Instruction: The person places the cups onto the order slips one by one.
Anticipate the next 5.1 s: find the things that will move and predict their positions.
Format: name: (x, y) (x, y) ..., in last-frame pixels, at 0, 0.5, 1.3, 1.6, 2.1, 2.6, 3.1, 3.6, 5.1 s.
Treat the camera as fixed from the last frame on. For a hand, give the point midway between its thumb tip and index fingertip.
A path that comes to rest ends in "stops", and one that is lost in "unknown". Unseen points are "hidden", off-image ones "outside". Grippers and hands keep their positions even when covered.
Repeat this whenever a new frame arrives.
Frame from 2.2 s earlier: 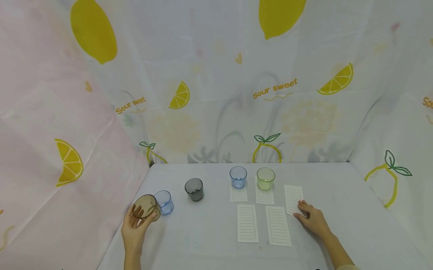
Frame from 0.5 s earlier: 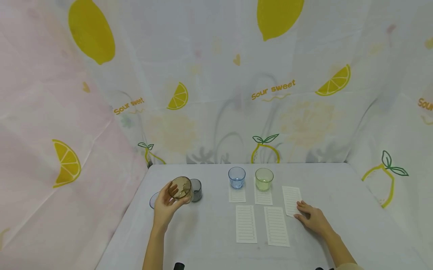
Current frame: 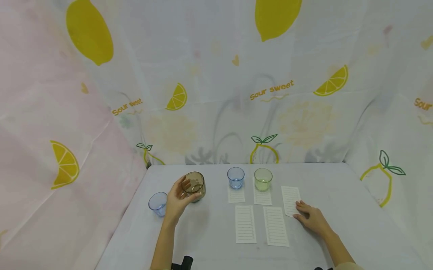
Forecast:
amber glass cup: (194, 185) (205, 180) (216, 175) (221, 173) (229, 171) (238, 167) (248, 164) (259, 163) (291, 176)
left hand: (187, 185) (199, 180) (210, 175) (214, 173) (223, 170) (232, 166) (242, 163) (254, 161) (288, 174)

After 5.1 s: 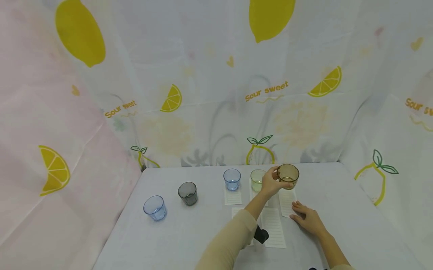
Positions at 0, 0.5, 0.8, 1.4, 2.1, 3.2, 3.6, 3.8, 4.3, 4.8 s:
amber glass cup: (288, 176) (291, 182) (290, 186) (291, 189) stops
left hand: (284, 175) (287, 181) (285, 186) (286, 189) (286, 188) (235, 201) (207, 207) (192, 209) (167, 219) (157, 221)
right hand: (289, 212) (289, 212) (289, 212) (289, 213) (289, 212) (289, 213) (290, 213) (290, 213) (287, 214) (269, 220)

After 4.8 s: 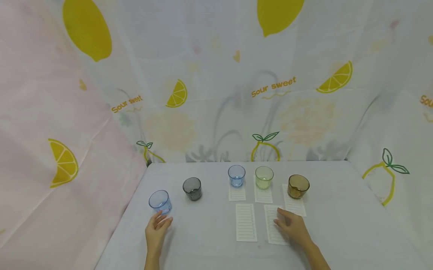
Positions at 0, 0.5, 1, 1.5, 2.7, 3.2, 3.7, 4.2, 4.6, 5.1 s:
blue glass cup: (160, 202) (160, 202) (160, 202) (160, 202) (161, 201) (163, 200) (171, 194) (182, 192) (192, 194) (204, 194)
left hand: (162, 215) (159, 211) (151, 210) (149, 206) (153, 203) (157, 202) (164, 195) (176, 193) (186, 194) (198, 194)
right hand: (273, 217) (242, 230) (236, 240) (240, 237) stops

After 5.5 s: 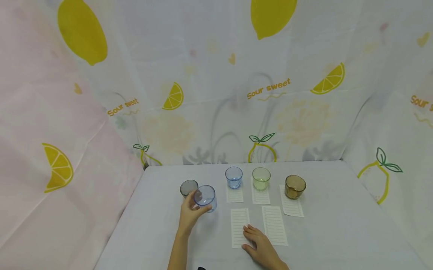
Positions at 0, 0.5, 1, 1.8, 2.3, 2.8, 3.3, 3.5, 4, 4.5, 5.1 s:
blue glass cup: (206, 198) (210, 200) (217, 201) (229, 202) (235, 206) (238, 210) stops
left hand: (200, 198) (204, 200) (212, 200) (224, 202) (230, 206) (233, 210) (234, 211) stops

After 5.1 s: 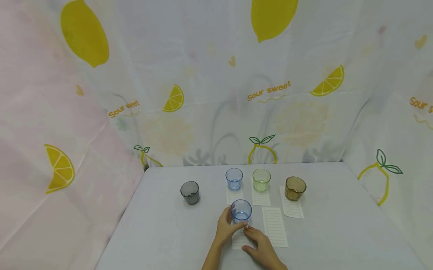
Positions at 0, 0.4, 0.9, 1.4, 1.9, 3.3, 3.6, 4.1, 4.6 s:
left hand: (237, 214) (237, 214) (227, 210) (194, 203) (177, 196) (184, 192) stops
right hand: (238, 240) (238, 240) (239, 240) (252, 237) (273, 237) (274, 243) stops

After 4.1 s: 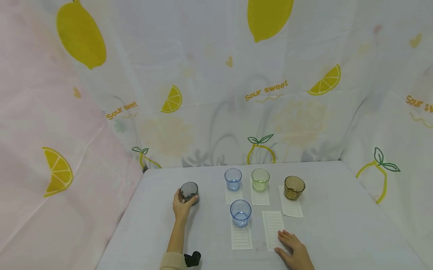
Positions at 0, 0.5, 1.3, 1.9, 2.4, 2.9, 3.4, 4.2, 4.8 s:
dark gray glass cup: (189, 193) (190, 193) (194, 189) (200, 184) (211, 179) (224, 180) (238, 182) (256, 191) (265, 200)
left hand: (183, 193) (184, 193) (187, 190) (193, 184) (204, 179) (217, 179) (232, 182) (251, 189) (260, 199)

